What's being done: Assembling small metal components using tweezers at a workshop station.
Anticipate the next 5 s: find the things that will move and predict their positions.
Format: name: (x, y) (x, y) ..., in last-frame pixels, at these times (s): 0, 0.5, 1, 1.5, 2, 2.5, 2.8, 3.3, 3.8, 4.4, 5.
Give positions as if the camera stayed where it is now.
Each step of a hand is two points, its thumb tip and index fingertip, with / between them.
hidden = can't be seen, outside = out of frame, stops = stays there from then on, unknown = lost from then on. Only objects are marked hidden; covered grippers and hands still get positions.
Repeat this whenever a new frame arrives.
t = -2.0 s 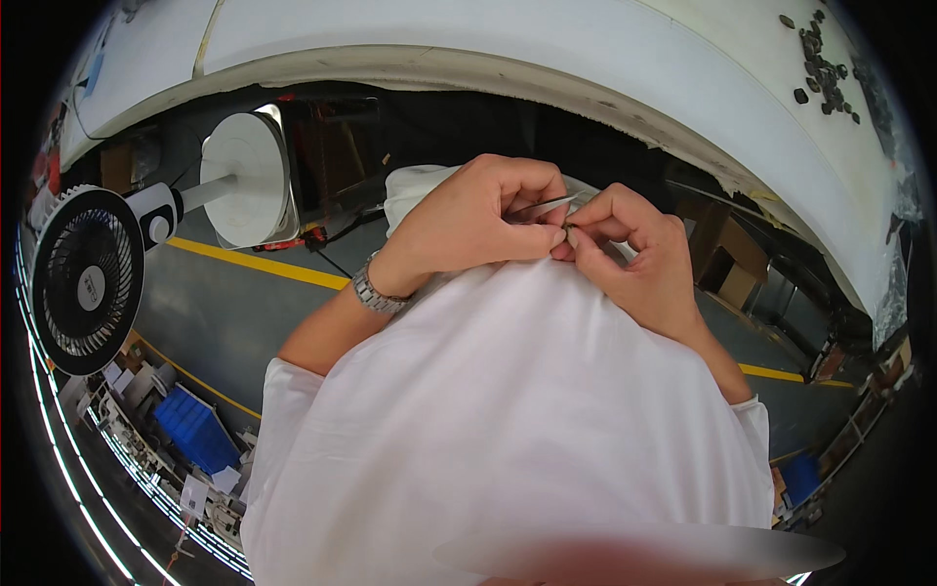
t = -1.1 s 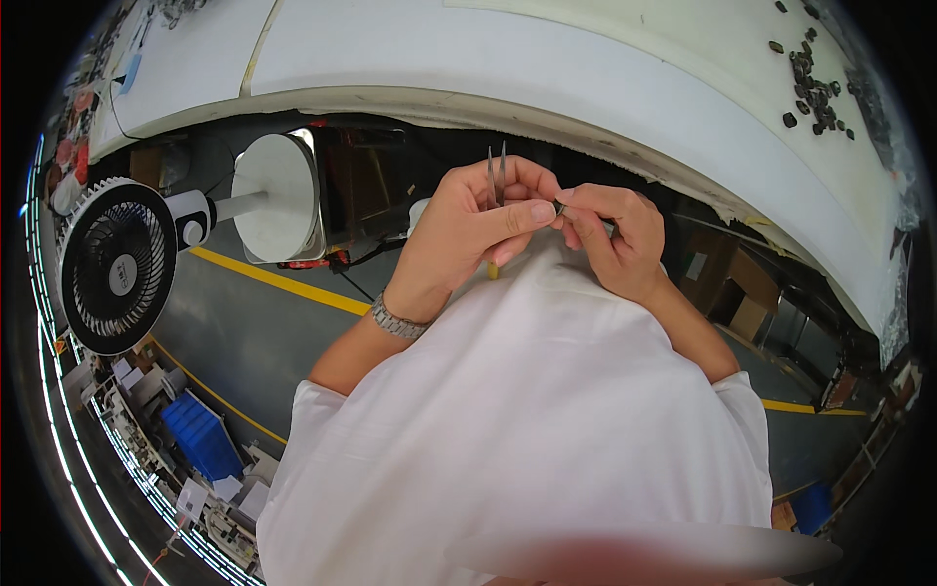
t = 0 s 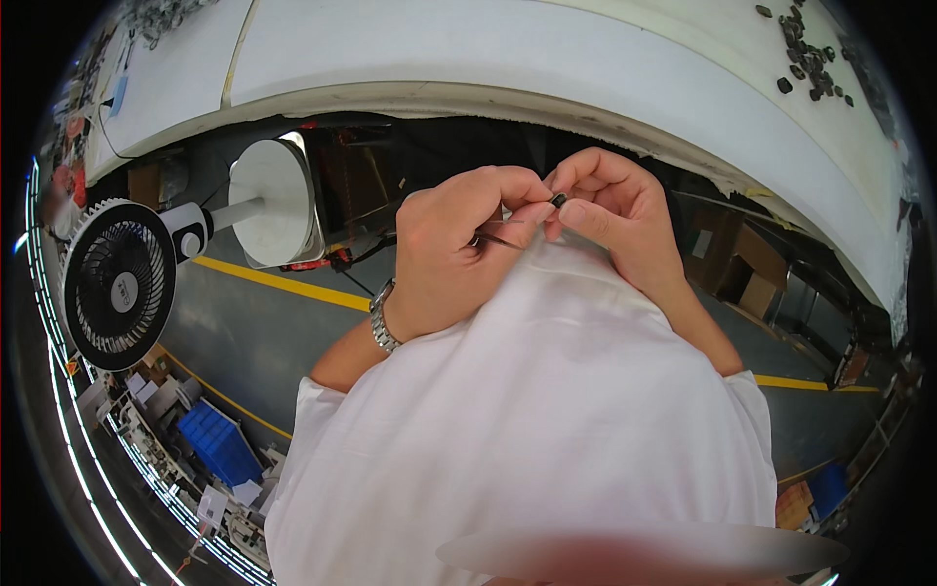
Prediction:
metal tweezers with yellow end: (492, 237) (531, 179) (565, 209) (569, 196) (558, 198) (554, 251) (543, 240) (540, 230) (557, 228) (564, 259) (556, 245)
small dark metal component: (558, 201) (587, 187) (582, 198) (575, 202) (563, 192) (577, 251) (559, 229) (574, 225) (571, 230) (587, 259) (573, 246)
left hand: (537, 204)/(538, 191) (519, 202)/(534, 154) (545, 243)/(555, 192) (531, 239)/(551, 200) (500, 221)/(522, 206) (539, 252)/(523, 273) (536, 240)/(522, 282) (524, 239)/(544, 220) (523, 241)/(537, 230) (551, 262)/(543, 285) (544, 248)/(545, 263)
right hand: (561, 205)/(554, 191) (585, 197)/(596, 173) (577, 211)/(600, 197) (566, 213)/(593, 188) (585, 202)/(582, 182) (582, 251)/(562, 236) (569, 232)/(549, 220) (589, 238)/(578, 210) (586, 244)/(582, 219) (588, 251)/(572, 242) (585, 247)/(570, 229)

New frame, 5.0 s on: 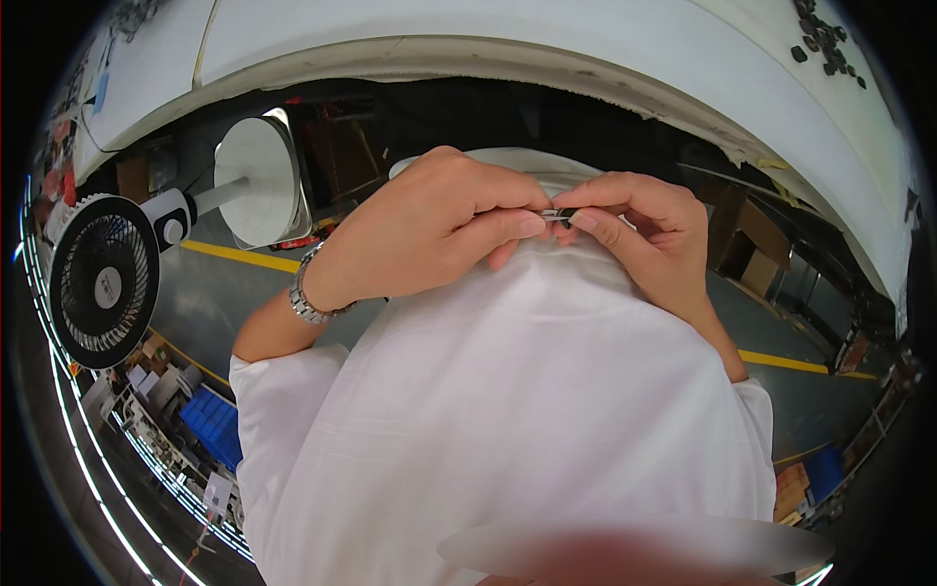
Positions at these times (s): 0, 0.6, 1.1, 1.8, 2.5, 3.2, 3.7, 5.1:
metal tweezers with yellow end: (548, 215) (551, 212) (550, 214) (556, 216) (550, 207) outside outside (532, 165)
small dark metal component: hidden hidden hidden hidden hidden hidden outside (583, 213)
left hand: (534, 219)/(536, 235) (551, 214)/(542, 251) (540, 217)/(541, 224) (553, 217)/(541, 257) (537, 189)/(525, 246) outside outside (566, 205)/(552, 203)
right hand: (580, 217)/(563, 198) (578, 222)/(568, 204) (576, 223)/(580, 203) (574, 226)/(573, 200) (572, 236)/(576, 210) (739, 52)/(744, 19) (699, 93)/(696, 54) (609, 197)/(604, 195)

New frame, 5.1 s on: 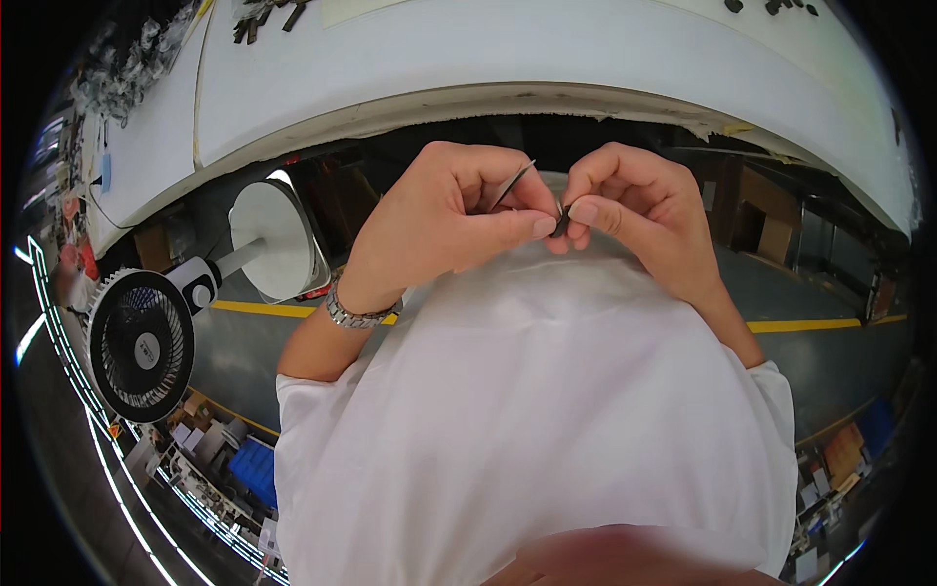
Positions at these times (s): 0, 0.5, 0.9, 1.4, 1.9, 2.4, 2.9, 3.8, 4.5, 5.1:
metal tweezers with yellow end: (505, 188) (525, 196) (518, 192) (542, 232) (534, 227) (487, 202) (505, 221) (528, 177) (433, 200) (449, 205)
small dark metal component: (561, 223) (555, 189) (553, 186) (550, 181) (539, 179) (546, 229) (558, 227) (551, 161) (497, 169) (525, 207)
left hand: (543, 218)/(531, 219) (539, 197)/(532, 193) (535, 191)/(525, 187) (521, 203)/(530, 200) (513, 205)/(526, 197) (527, 225)/(523, 218) (549, 241)/(542, 232) (543, 181)/(534, 175) (491, 179)/(482, 165) (502, 206)/(496, 189)
right hand: (580, 202)/(576, 201) (566, 184)/(570, 184) (562, 189)/(566, 187) (565, 178)/(547, 195) (555, 184)/(544, 189) (559, 230)/(555, 225) (569, 236)/(576, 227) (560, 177)/(566, 163) (515, 187)/(508, 161) (531, 192)/(527, 182)

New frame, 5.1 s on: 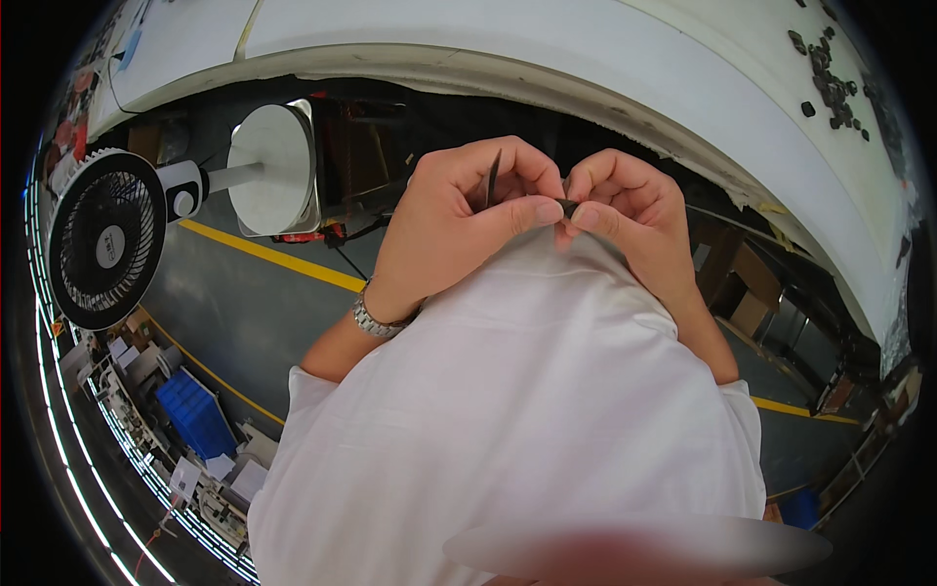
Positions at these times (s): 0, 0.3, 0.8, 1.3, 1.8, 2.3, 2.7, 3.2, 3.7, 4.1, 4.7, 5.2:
metal tweezers with yellow end: (492, 183) (493, 184) (526, 168) (557, 209) (566, 210) (571, 206) (572, 215) (572, 228) (571, 243) (569, 238) outside outside
small dark metal component: (567, 209) (567, 213) (577, 192) (601, 204) (589, 212) (583, 203) (583, 191) (574, 205) (584, 245) (580, 234) hidden hidden
left hand: (545, 201)/(544, 184) (560, 206)/(560, 206) (559, 191)/(567, 194) (538, 228)/(565, 189) (539, 235)/(568, 188) (533, 232)/(555, 193) (532, 211)/(555, 184) (510, 200)/(535, 189) (566, 258)/(533, 294) (549, 235)/(551, 236) outside outside
right hand: (580, 198)/(576, 187) (581, 205)/(574, 196) (578, 209)/(584, 195) (598, 213)/(618, 201) (591, 220)/(610, 211) (584, 213)/(602, 203) (587, 210)/(599, 193) (592, 216)/(589, 187) (597, 257)/(582, 243) (588, 237)/(577, 221) (821, 90)/(823, 97) (761, 126)/(779, 90)

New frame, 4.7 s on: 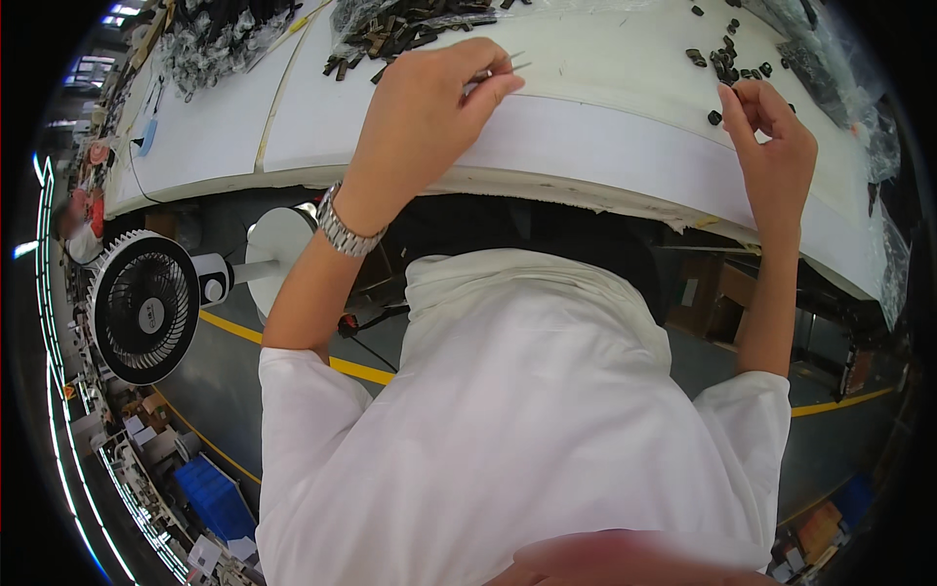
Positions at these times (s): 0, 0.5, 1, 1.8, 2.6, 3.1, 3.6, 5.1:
metal tweezers with yellow end: (490, 73) (507, 4) (511, 193) (526, 251) (525, 258) (519, 245) (516, 238) (498, 287)
small dark metal component: hidden hidden (568, 195) (552, 249) hidden hidden (542, 238) (535, 289)
left hand: (513, 82)/(499, 77) (491, 1)/(481, 2) (558, 213)/(546, 214) (538, 256)/(542, 235) (539, 274)/(526, 267) (533, 253)/(522, 247) (525, 245)/(525, 239) (526, 300)/(522, 296)
right hand: (725, 92)/(731, 97) (672, 153)/(675, 116) (565, 213)/(557, 176) (557, 248)/(559, 252) (549, 258)/(551, 261) (541, 243)/(550, 249) (551, 245)/(547, 243) (547, 291)/(544, 286)

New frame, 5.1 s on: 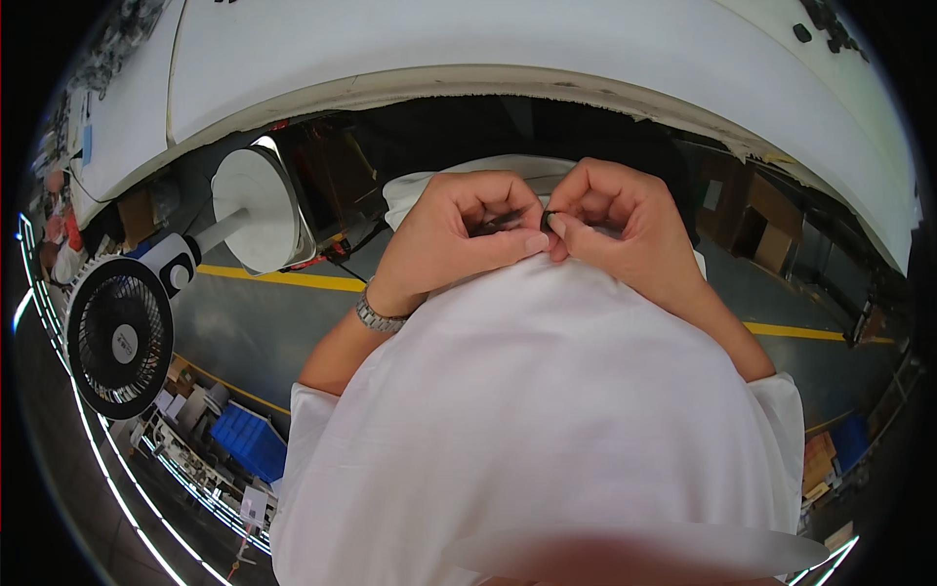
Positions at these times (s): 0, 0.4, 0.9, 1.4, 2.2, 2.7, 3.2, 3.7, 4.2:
metal tweezers with yellow end: (498, 221) (496, 202) (503, 201) (548, 181) (464, 168) (463, 166) (470, 162) (510, 148) (541, 186)
small dark metal component: (546, 221) (553, 213) (555, 212) (550, 197) (542, 172) (546, 190) (539, 181) (570, 163) (569, 161)
left hand: (536, 237)/(530, 230) (537, 217)/(537, 208) (544, 220)/(533, 214) (554, 207)/(548, 197) (537, 172)/(538, 156) (530, 174)/(524, 168) (533, 164)/(531, 179) (519, 166)/(538, 143) (522, 207)/(540, 154)
right hand: (562, 224)/(559, 217) (568, 217)/(562, 210) (573, 218)/(568, 209) (579, 211)/(581, 204) (563, 171)/(545, 155) (557, 183)/(546, 174) (555, 189)/(556, 170) (583, 168)/(580, 146) (578, 180)/(585, 151)

